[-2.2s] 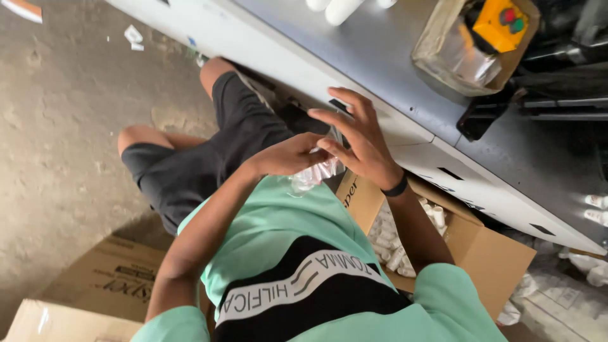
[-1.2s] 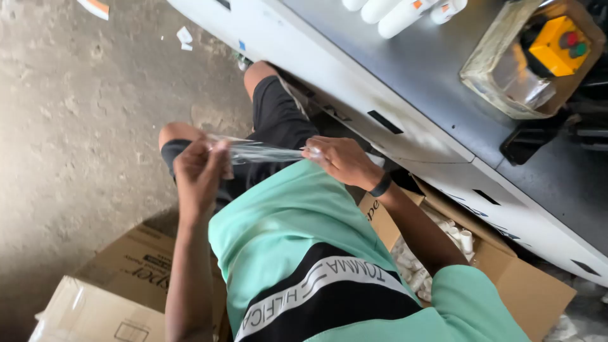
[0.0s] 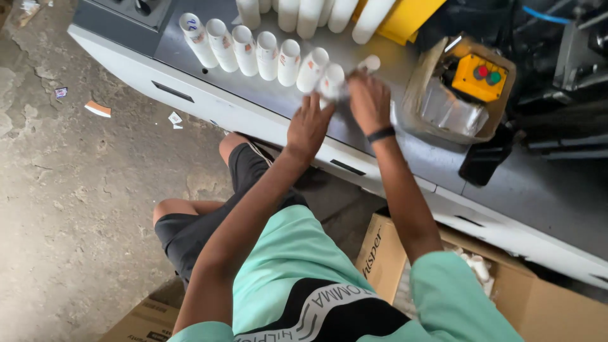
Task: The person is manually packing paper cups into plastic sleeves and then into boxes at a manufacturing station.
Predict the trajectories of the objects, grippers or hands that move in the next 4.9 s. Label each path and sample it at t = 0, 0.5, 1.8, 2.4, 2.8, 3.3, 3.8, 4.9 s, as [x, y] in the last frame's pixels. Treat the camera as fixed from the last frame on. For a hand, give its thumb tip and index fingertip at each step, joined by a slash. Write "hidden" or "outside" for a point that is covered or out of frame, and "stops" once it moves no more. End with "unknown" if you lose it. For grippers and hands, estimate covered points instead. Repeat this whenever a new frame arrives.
short stack of paper cups: [330, 85] [289, 201] [291, 203] [252, 248] [274, 224] hidden hidden hidden
bundle of clear plastic sleeves: [307, 186] [312, 185] [303, 204] [297, 214] [296, 191] [450, 246] [275, 215] [330, 193]
clear plastic sleeve: [333, 87] [290, 196] [288, 204] [251, 248] [270, 227] hidden hidden hidden
left hand: [321, 119]/[329, 106] [292, 192]/[299, 186] [278, 193]/[280, 201] [265, 221]/[276, 226] [265, 196]/[275, 204] [304, 216]/[302, 208] [276, 210]/[278, 214] [264, 192]/[262, 189]
right hand: [354, 92]/[351, 82] [292, 179]/[291, 171] [303, 212]/[293, 191] [284, 215]/[279, 212] [283, 208]/[277, 191] [391, 247]/[374, 226] [261, 237]/[266, 197] [283, 199]/[283, 192]

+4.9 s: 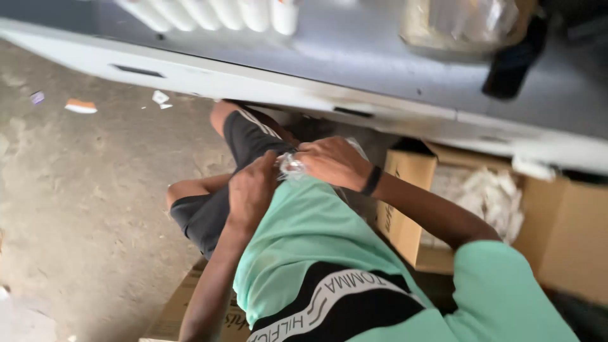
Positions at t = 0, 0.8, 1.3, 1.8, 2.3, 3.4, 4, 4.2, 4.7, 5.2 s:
short stack of paper cups: [284, 16] [304, 133] [313, 182] hidden hidden hidden hidden hidden hidden hidden
short stack of paper cups: [255, 14] [255, 14] [255, 14] [255, 14] [255, 14] [256, 4] [258, 153] [269, 182] hidden hidden
bundle of clear plastic sleeves: [347, 149] [284, 177] [303, 158] [331, 185] [344, 176] hidden [270, 120] [288, 153] hidden hidden
clear plastic sleeve: [290, 166] [299, 176] [305, 182] hidden hidden hidden hidden hidden hidden hidden
clear plastic sleeve: hidden hidden hidden hidden [181, 183] [258, 6] [254, 147] [265, 183] hidden hidden
left hand: [276, 164]/[272, 161] [293, 138]/[290, 117] [293, 160]/[295, 152] [327, 177]/[327, 177] [166, 187]/[177, 189] [263, 60]/[265, 44] [250, 144]/[256, 127] [265, 153]/[265, 137] [338, 182]/[334, 170] [204, 169]/[211, 177]
right hand: [297, 166]/[296, 159] [272, 176]/[275, 167] [289, 172]/[288, 141] [322, 210]/[318, 162] [300, 156]/[307, 144] [288, 15]/outside [248, 134]/[248, 125] [265, 150]/[268, 138] [362, 203]/[355, 165] [286, 175]/[295, 174]

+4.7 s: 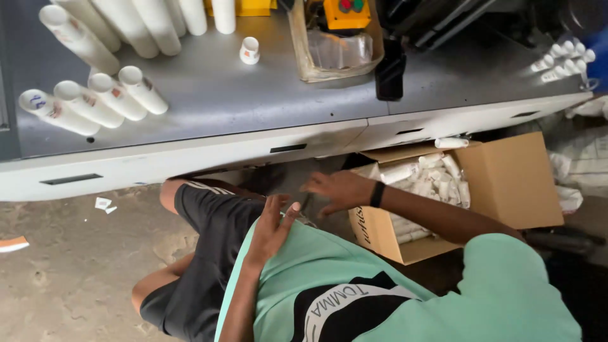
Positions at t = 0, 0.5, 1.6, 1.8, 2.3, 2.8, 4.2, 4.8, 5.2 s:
short stack of paper cups: [143, 90] [143, 90] [136, 84] [170, 113] [213, 215] [262, 210] hidden hidden hidden
short stack of paper cups: [118, 97] [118, 97] [118, 97] [118, 97] [118, 97] [118, 97] [118, 97] [182, 157] [212, 212]
bundle of clear plastic sleeves: hidden hidden hidden hidden [228, 235] [287, 231] hidden hidden hidden
clear plastic sleeve: hidden [205, 232] [95, 68] [156, 107] [199, 215] [258, 214] hidden hidden hidden
clear plastic sleeve: hidden hidden hidden hidden hidden hidden [174, 194] [170, 146] [199, 209]
left hand: [296, 208]/[291, 200] [168, 241]/[177, 246] [149, 118]/[145, 107] [178, 160]/[172, 145] [194, 214]/[200, 201] [229, 202]/[235, 198] [175, 189]/[177, 189] [182, 192]/[168, 170] [193, 208]/[196, 196]
right hand: [327, 220]/[308, 190] [249, 219]/[258, 217] [148, 74]/[131, 67] [193, 131]/[188, 125] [187, 207]/[183, 203] [258, 228]/[238, 193] [184, 192]/[186, 182] [180, 183]/[189, 174] [176, 211]/[185, 202]

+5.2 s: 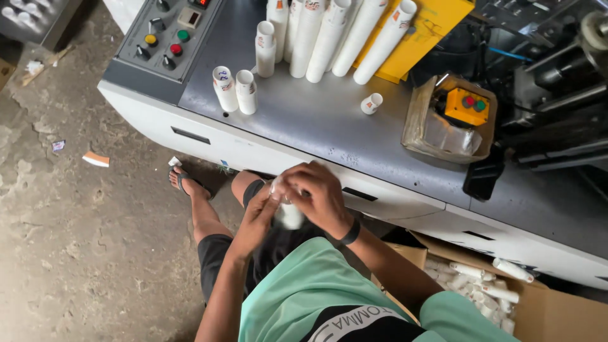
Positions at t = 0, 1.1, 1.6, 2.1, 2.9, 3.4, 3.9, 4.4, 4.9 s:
long stack of paper cups: hidden hidden hidden hidden [327, 95] [284, 70] [317, 41] [348, 50] [393, 88]
left hand: [281, 200]/[287, 192] [299, 229]/[297, 225] [293, 232]/[291, 227] [304, 222]/[302, 211] [233, 150]/[266, 147] [250, 235]/[252, 238] [252, 234]/[250, 237] stops
right hand: [276, 195]/[283, 192] [580, 69]/[607, 43] unknown

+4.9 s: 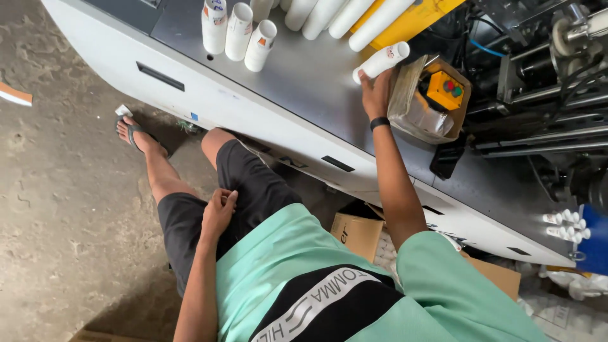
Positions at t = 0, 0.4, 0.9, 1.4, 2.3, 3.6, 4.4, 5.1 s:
tall stack of paper cups: [380, 21] [380, 21] [391, 23] [330, 13] [323, 16] [322, 46] [318, 80] hidden
right hand: [358, 72]/[386, 56] outside [359, 38]/[392, 10] [292, 42]/[309, 7] [296, 41]/[320, 4] [307, 66]/[326, 33] [311, 88]/[328, 62] [330, 99]/[343, 81]

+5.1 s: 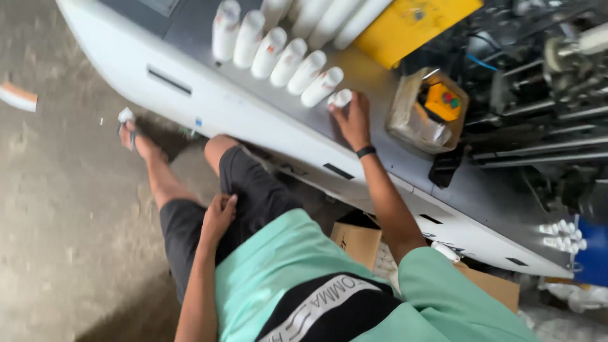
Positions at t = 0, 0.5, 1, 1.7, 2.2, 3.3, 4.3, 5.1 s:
long stack of paper cups: hidden outside [582, 44] hidden hidden [499, 134] [397, 73] [425, 83]
left hand: [235, 194]/[232, 199] [231, 190]/[230, 195] [222, 187]/[219, 195] [217, 188]/[212, 195] [246, 172]/[238, 168] [334, 169]/[330, 142] [263, 186]/[255, 177] [234, 190]/[225, 189]
right hand: [334, 105]/[348, 89] [379, 72]/[398, 47] [579, 38]/outside unknown

